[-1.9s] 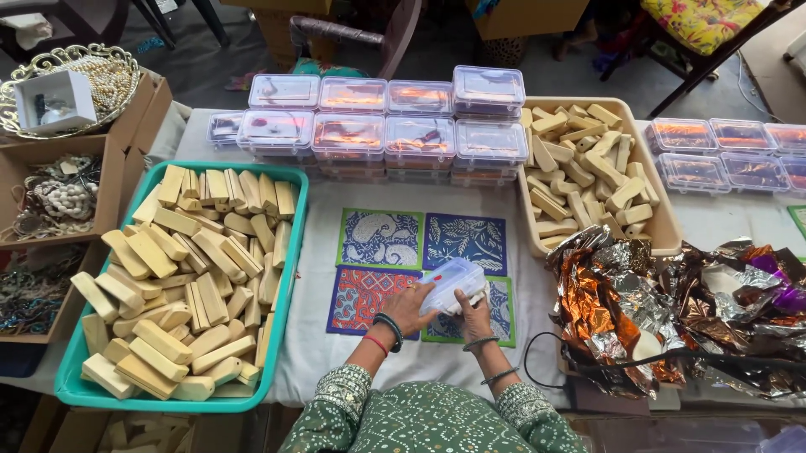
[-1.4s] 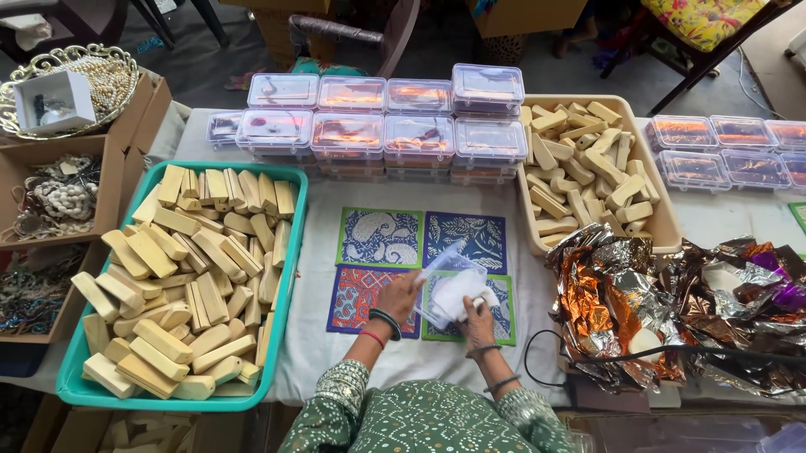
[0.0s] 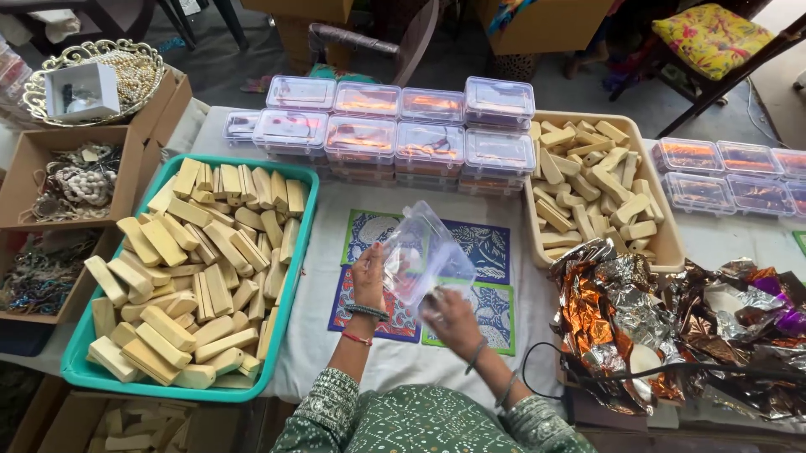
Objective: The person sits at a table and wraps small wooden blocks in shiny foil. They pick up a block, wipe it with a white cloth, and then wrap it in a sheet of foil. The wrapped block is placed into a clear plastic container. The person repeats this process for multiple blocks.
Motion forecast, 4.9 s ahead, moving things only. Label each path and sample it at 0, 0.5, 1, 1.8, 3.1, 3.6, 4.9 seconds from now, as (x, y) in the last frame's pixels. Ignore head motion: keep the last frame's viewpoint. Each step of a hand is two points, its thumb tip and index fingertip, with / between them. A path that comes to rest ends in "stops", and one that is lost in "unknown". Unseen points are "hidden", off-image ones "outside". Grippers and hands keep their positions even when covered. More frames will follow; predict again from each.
clear plastic container with hinged lid: (424, 258) (420, 248) (427, 252) (426, 245) (436, 248) (442, 251) (413, 247)
white cloth: (435, 299) (424, 288) (432, 272) (443, 264) (434, 284) (444, 277) (450, 316)
left hand: (376, 245)/(390, 243) (405, 261)/(409, 257) (408, 265)/(412, 258) (413, 260)/(412, 255) (410, 255)/(413, 257) (420, 259)/(423, 257) (371, 255)/(383, 255)
right hand: (435, 310)/(440, 289) (426, 315)/(418, 285) (436, 282)/(431, 263) (450, 282)/(446, 282) (431, 290)/(430, 275) (448, 283)/(445, 275) (461, 316)/(458, 305)

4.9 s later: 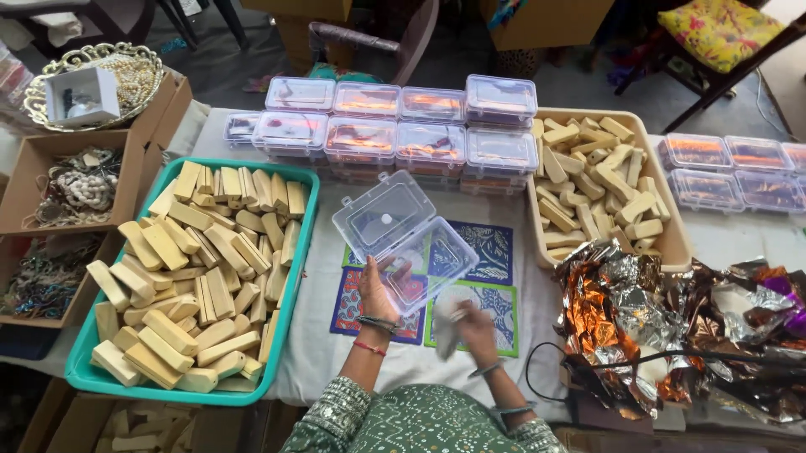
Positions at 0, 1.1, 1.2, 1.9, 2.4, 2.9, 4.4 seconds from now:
clear plastic container with hinged lid: (409, 248) (495, 266) (485, 262) (499, 238) (479, 236) stops
white cloth: (450, 315) (513, 409) (516, 411) (521, 403) (509, 319) (512, 306) (395, 281)
small wooden block: hidden hidden hidden hidden hidden (247, 289) (412, 252)
left hand: (368, 257)/(381, 255) (463, 262)/(459, 262) (457, 253)/(451, 253) (481, 282)/(480, 268) (451, 291)/(445, 269) (263, 297)/(255, 287) (387, 248)/(410, 246)
right hand: (461, 315)/(457, 304) (517, 399)/(511, 394) (519, 401)/(513, 396) (524, 393)/(518, 391) (517, 337)/(518, 319) (503, 329)/(514, 324) (420, 293)/(417, 273)

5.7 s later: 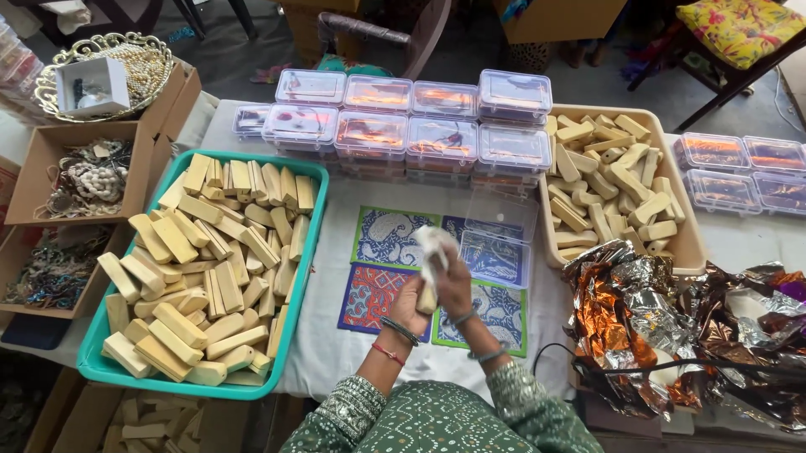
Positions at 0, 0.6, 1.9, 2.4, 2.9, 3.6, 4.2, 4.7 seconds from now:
white cloth: (433, 250) (449, 272) (452, 244) (424, 279) (442, 260) (511, 312) (522, 331) (522, 331)
small wooden block: (428, 294) (422, 260) (434, 283) (404, 259) (424, 289) (415, 288) stops
left hand: (420, 270)/(428, 270) (399, 257)/(415, 242) (426, 272)/(431, 258) (397, 258)/(414, 251) (408, 268)/(425, 269) (423, 286)/(420, 278) (410, 296)/(404, 280) (411, 295)/(403, 282)
right hand: (432, 257)/(431, 242) (446, 288)/(442, 263) (458, 235)/(455, 239) (416, 299)/(423, 284) (442, 281)/(441, 262) (507, 335)/(515, 314) (642, 392)/(638, 397) (640, 335)/(653, 326)

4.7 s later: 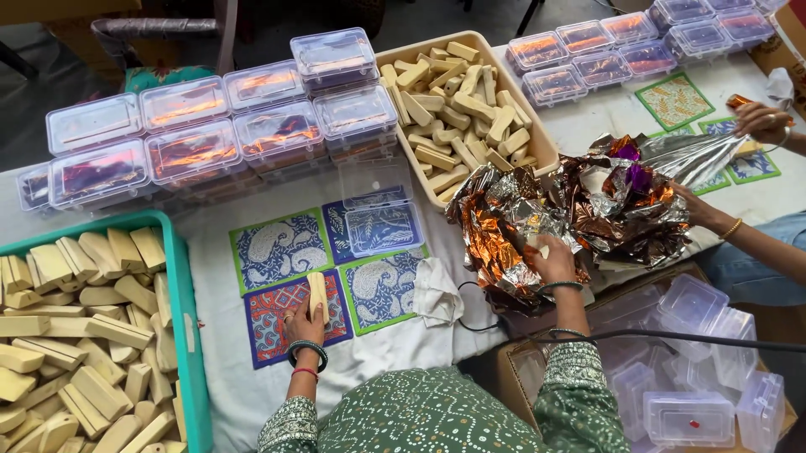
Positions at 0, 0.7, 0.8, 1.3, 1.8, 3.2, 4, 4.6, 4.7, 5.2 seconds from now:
small wooden block: (317, 296) (316, 297) (315, 296) (313, 296) (316, 298) (318, 286) (269, 322) (331, 287) (331, 288) (304, 291)
orange and silver foil sheet: (529, 232) (548, 237) (554, 238) (590, 323) (395, 314) (267, 338) (322, 289) (325, 311) (323, 315) (317, 320)
left hand: (320, 305)/(307, 295) (318, 306)/(307, 296) (318, 306)/(307, 295) (318, 305)/(307, 296) (313, 309)/(301, 300) (258, 333)/(270, 322) (321, 284)/(316, 285) (310, 293)/(306, 290) (307, 293)/(303, 293) (303, 298)/(290, 289)
right hand: (530, 251)/(537, 237) (567, 247)/(568, 247) (580, 249)/(579, 248) (623, 312)/(620, 309) (411, 279)/(414, 275) (326, 309)/(309, 305) (270, 327)/(260, 314) (327, 292)/(328, 284) (330, 297)/(334, 284) (317, 296)/(306, 279)

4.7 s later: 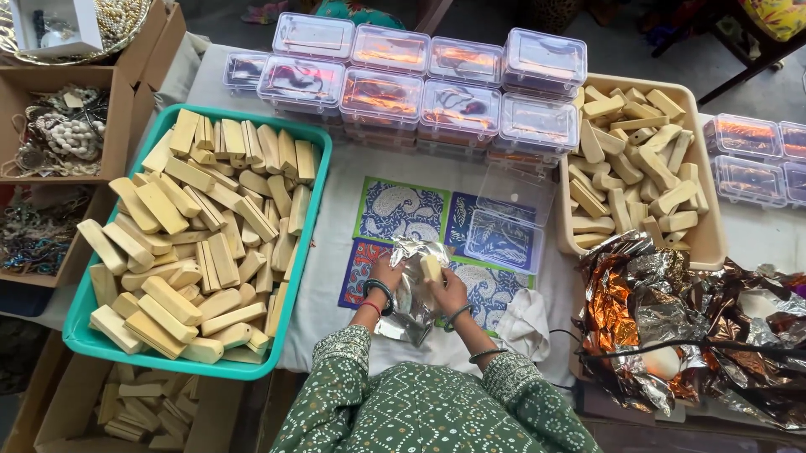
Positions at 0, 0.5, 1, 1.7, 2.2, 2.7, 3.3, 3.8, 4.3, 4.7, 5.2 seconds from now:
small wooden block: (431, 271) (410, 262) (406, 257) (407, 255) (409, 260) (406, 263) (422, 274) (415, 270) (413, 269) (411, 269) (407, 262)
orange and silver foil sheet: (413, 291) (410, 294) (396, 286) (395, 287) (396, 286) (409, 287) (418, 285) (414, 289) (417, 285) (413, 286) (405, 276)
left hand: (404, 263)/(399, 261) (403, 267)/(393, 253) (420, 318)/(418, 294) (418, 324)/(422, 295) (418, 324)/(424, 293) (411, 293)/(405, 278) (403, 274)/(409, 267) (402, 298)/(410, 268) (416, 313)/(416, 277) (403, 310)/(415, 278) (408, 304)/(413, 278)
right hand: (428, 279)/(434, 268) (418, 273)/(416, 252) (413, 271)/(412, 248) (417, 255)/(417, 238) (424, 255)/(424, 250) (426, 274)/(423, 266) (441, 280)/(443, 274) (436, 285)/(437, 279) (433, 268)/(436, 263) (423, 282)/(429, 267) (424, 275)/(422, 257)

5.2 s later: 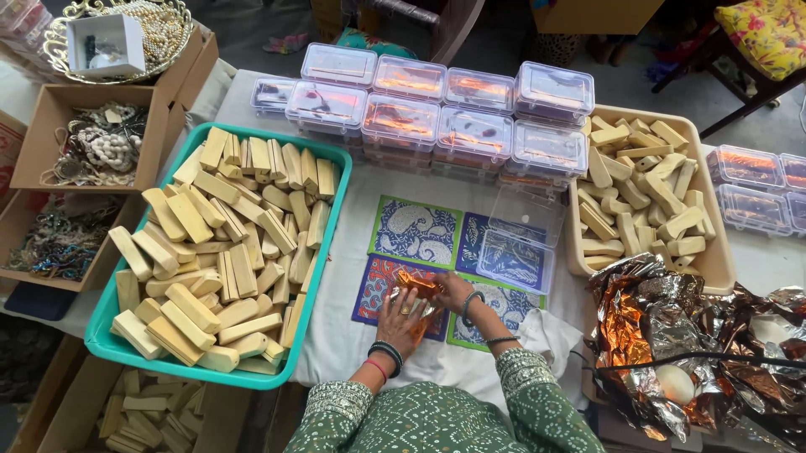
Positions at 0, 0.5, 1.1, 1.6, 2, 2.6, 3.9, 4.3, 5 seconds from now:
left hand: (419, 323)/(425, 298) (439, 340)/(441, 314) (432, 332)/(435, 307) (416, 285)/(407, 275) (434, 314)/(426, 308) (438, 348)/(441, 327) (423, 294)/(418, 275) (421, 284)/(417, 276) (415, 264)/(416, 276)
right hand: (435, 295)/(434, 278) (433, 279)/(434, 264) (432, 282)/(431, 267) (431, 283)/(431, 267) (431, 285)/(432, 272) (430, 286)/(431, 271) (434, 296)/(428, 281) (435, 304)/(429, 285) (448, 279)/(453, 275)

